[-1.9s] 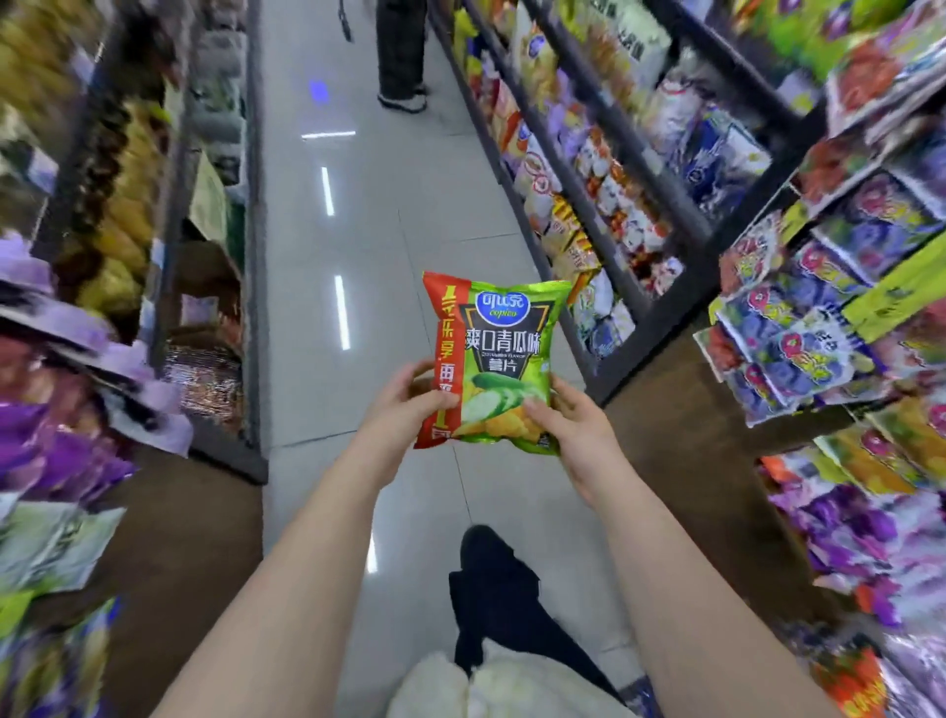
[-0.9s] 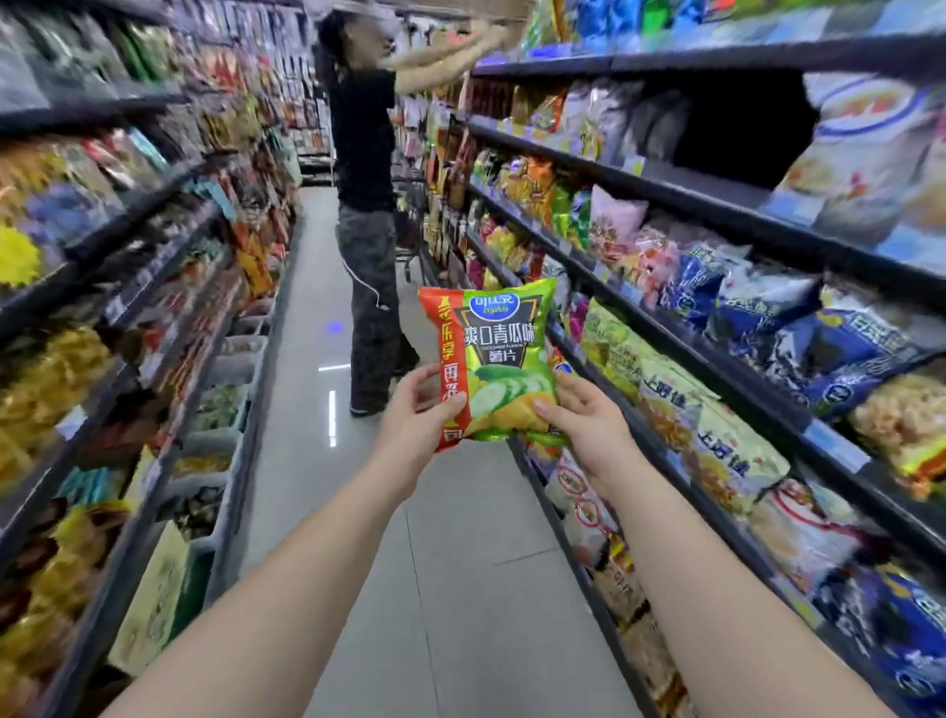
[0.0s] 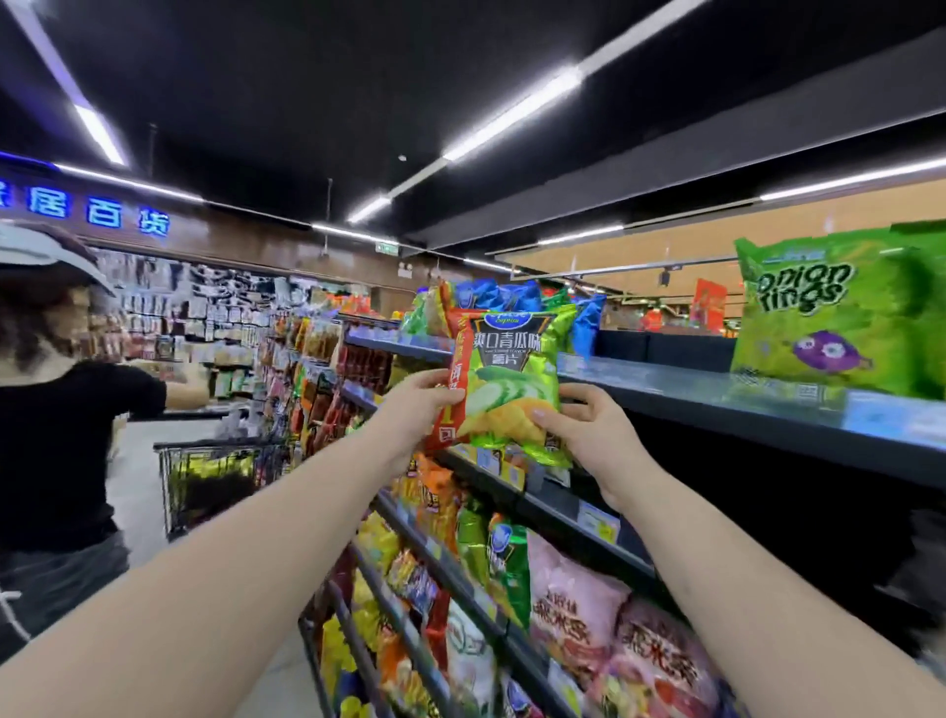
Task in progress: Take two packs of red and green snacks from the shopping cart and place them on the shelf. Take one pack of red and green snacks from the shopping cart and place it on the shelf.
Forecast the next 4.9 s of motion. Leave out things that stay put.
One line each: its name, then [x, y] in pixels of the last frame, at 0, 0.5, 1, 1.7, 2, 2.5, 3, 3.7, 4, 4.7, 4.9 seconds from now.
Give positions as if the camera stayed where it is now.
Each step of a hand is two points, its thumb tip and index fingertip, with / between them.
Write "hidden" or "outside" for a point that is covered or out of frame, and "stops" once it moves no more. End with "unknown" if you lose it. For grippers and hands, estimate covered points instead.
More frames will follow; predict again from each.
red and green cucumber chip bag: [504, 380] [446, 296] [408, 273] [484, 288] [499, 298] [515, 314] [513, 321] [513, 321] [513, 321] hidden hidden
left hand: [461, 395]/[462, 377] [460, 311]/[462, 298] [511, 292]/[515, 274] [555, 255]/[587, 272] [574, 274]/[599, 296] [579, 288]/[596, 316] [581, 291]/[594, 323] [591, 298]/[598, 280] [585, 324]/[592, 301] outside unknown
right hand: [530, 413]/[548, 395] [497, 317]/[522, 300] [544, 304]/[557, 259] [611, 256]/[623, 274] [615, 267]/[638, 284] [619, 293]/[639, 318] [620, 291]/[648, 318] [602, 302]/[611, 286] [599, 328]/[613, 305] unknown

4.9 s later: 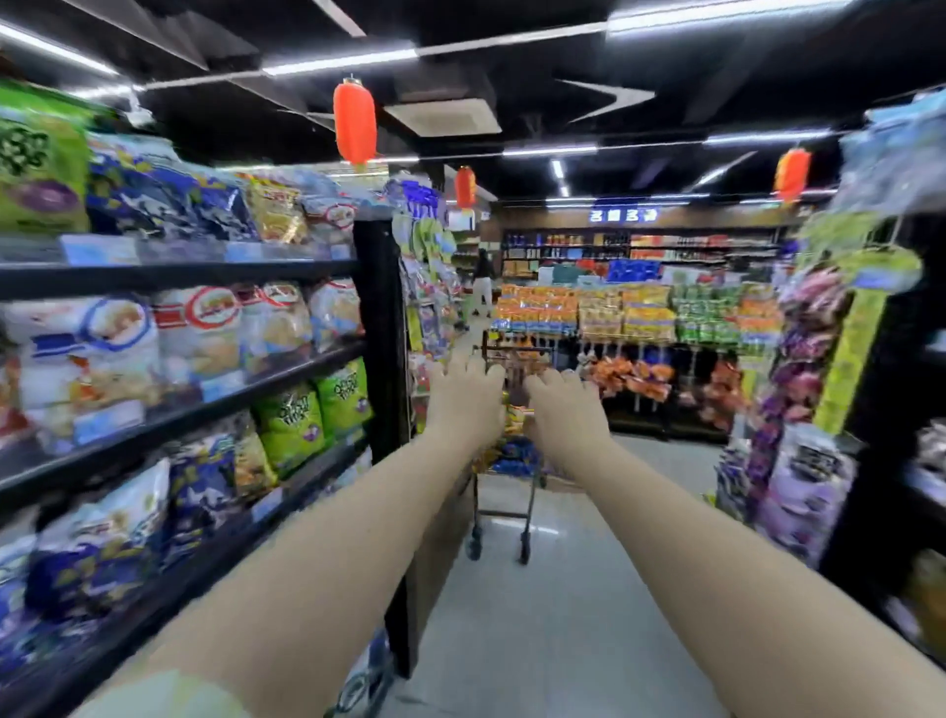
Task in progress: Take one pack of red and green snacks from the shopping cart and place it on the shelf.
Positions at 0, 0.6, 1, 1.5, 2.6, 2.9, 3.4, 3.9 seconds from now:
left hand: [495, 400]/[487, 377] [572, 430]/[573, 417] [552, 427]/[557, 415] [564, 398]/[565, 391] [513, 377]/[507, 376] [497, 392]/[489, 395] [495, 401]/[489, 412] [499, 395]/[491, 403]
right hand: [531, 415]/[527, 387] [594, 458]/[595, 444] [567, 432]/[570, 420] [579, 407]/[580, 399] [523, 377]/[522, 374] [509, 390]/[506, 390] [495, 405]/[496, 410] [503, 393]/[501, 396]

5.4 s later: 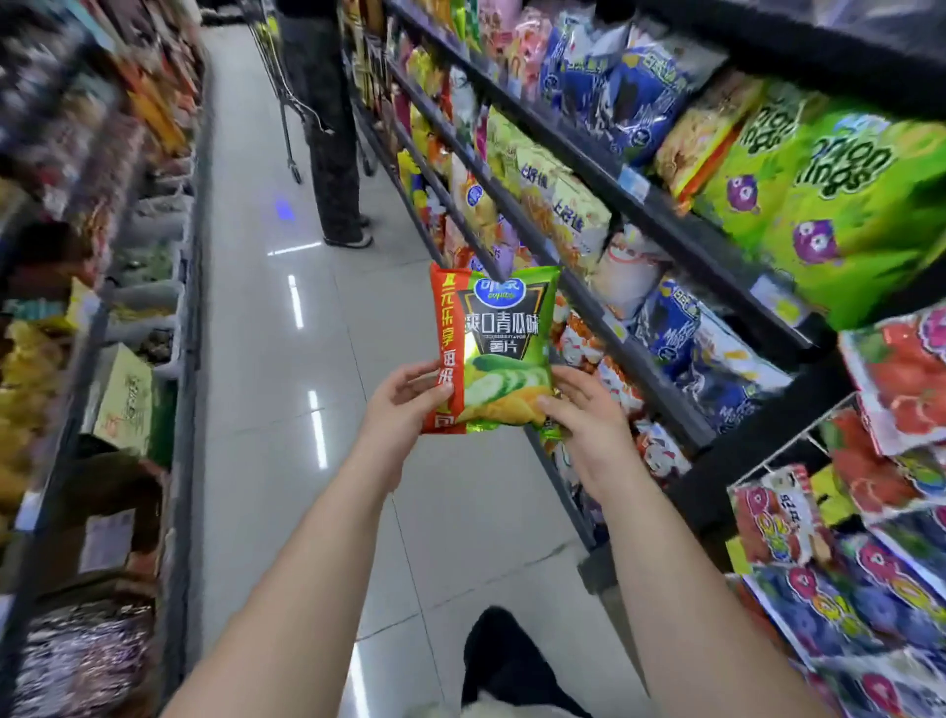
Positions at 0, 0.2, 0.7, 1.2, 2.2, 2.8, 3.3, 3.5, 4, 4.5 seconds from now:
red and green cucumber chip bag: [494, 349] [481, 226] outside outside outside outside outside stops
left hand: [450, 390]/[442, 369] [441, 257]/[431, 244] outside outside outside outside outside outside outside outside
right hand: [532, 404]/[545, 374] [518, 271]/[530, 242] [431, 19]/outside outside outside outside outside outside outside outside

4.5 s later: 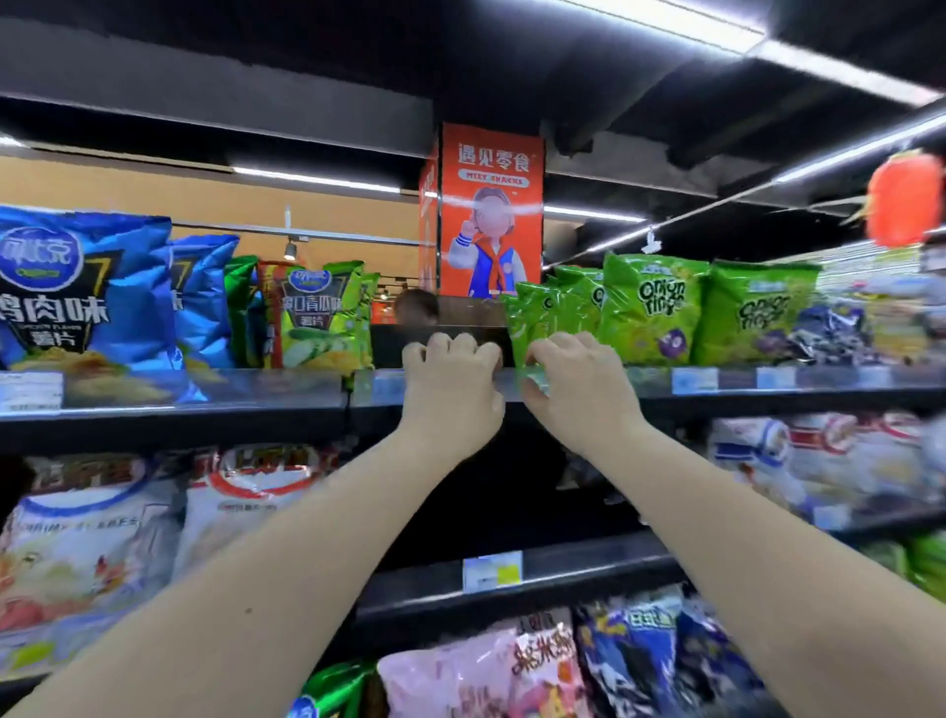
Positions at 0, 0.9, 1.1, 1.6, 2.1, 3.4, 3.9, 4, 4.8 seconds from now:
left hand: [487, 391]/[487, 363] outside outside outside outside outside outside outside outside
right hand: [529, 387]/[538, 373] outside outside outside outside outside outside outside outside

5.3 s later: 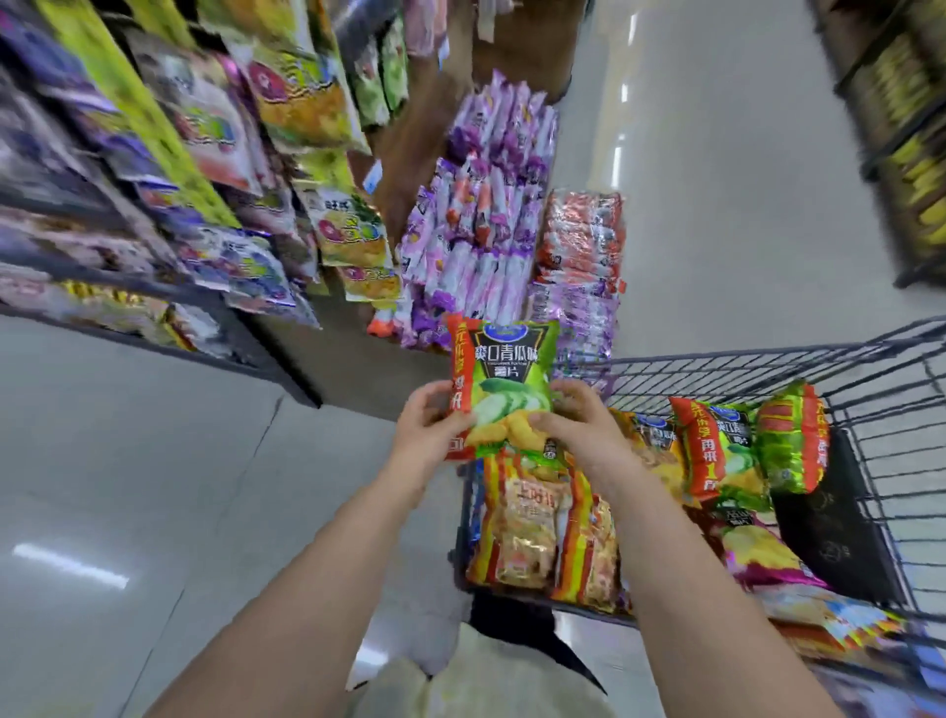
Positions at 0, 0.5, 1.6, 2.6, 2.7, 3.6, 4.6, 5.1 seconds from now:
red and green cucumber chip bag: [503, 388] outside outside outside outside outside outside outside
left hand: [474, 425]/[460, 392] outside outside outside outside outside outside outside
right hand: [526, 420]/[543, 390] outside outside outside outside outside outside outside

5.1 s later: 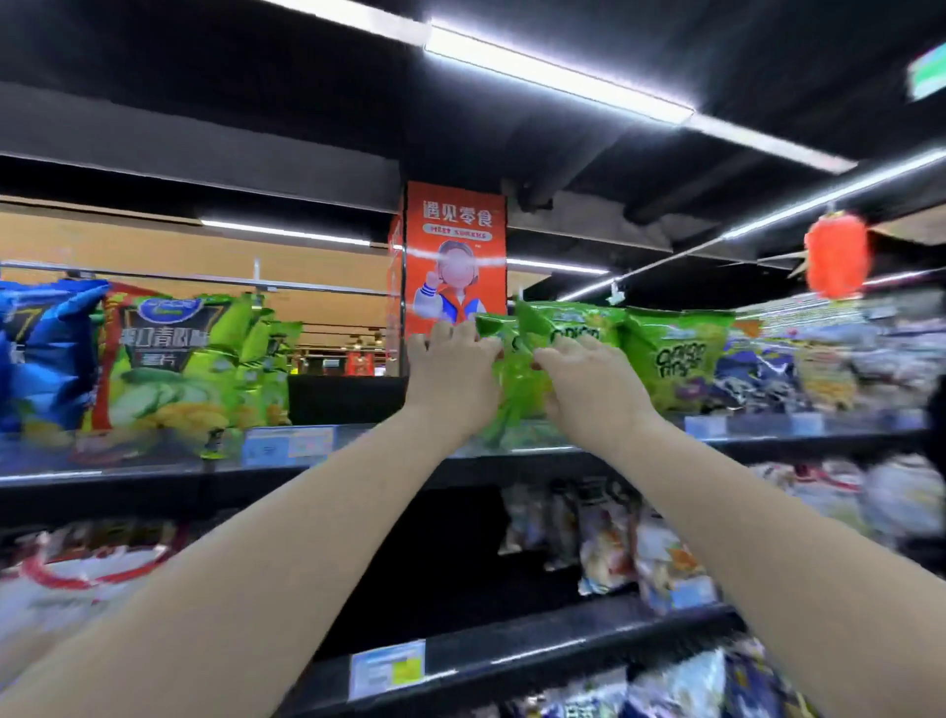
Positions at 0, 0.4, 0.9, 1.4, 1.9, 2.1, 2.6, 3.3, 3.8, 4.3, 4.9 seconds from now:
left hand: [493, 378]/[497, 350] outside outside outside outside outside outside outside outside outside outside
right hand: [549, 393]/[537, 365] outside outside outside outside outside outside outside outside outside outside

